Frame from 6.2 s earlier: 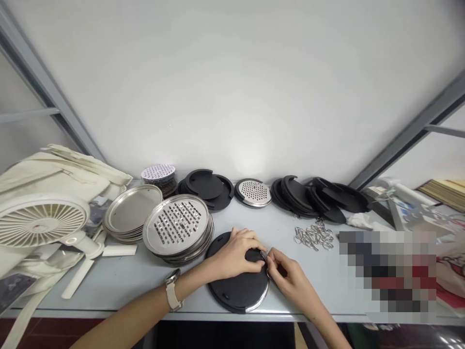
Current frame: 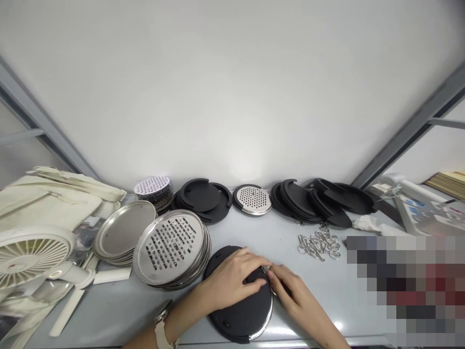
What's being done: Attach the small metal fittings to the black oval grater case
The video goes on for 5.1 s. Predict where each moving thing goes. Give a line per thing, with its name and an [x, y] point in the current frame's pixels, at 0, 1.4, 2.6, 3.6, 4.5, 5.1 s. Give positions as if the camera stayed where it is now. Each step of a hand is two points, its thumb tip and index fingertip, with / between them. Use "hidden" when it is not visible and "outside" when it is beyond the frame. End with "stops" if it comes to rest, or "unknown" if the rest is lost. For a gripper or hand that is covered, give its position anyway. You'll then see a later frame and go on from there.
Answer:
left hand: [266, 284]/[276, 268] [263, 285]/[269, 269] [264, 288]/[268, 269] [263, 288]/[271, 268] [270, 293]/[269, 271] [266, 286]/[271, 271]
right hand: [268, 272]/[268, 288] [268, 274]/[276, 292] [267, 275]/[279, 294] [268, 277]/[278, 297] stops

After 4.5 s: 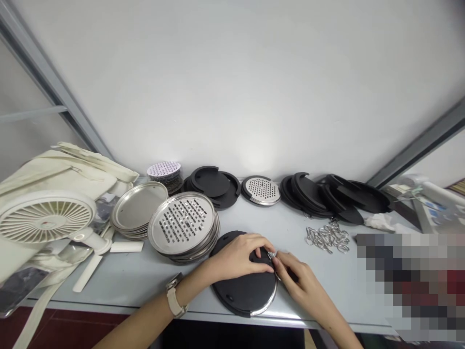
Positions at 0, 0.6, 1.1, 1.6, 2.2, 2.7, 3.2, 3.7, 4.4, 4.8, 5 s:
right hand: [273, 260]/[278, 276] [273, 259]/[279, 277] [273, 259]/[283, 277] [274, 257]/[278, 275] [273, 259]/[284, 279] [274, 260]/[284, 280] [274, 259]/[279, 276] [273, 260]/[281, 279] [274, 259]/[286, 277] stops

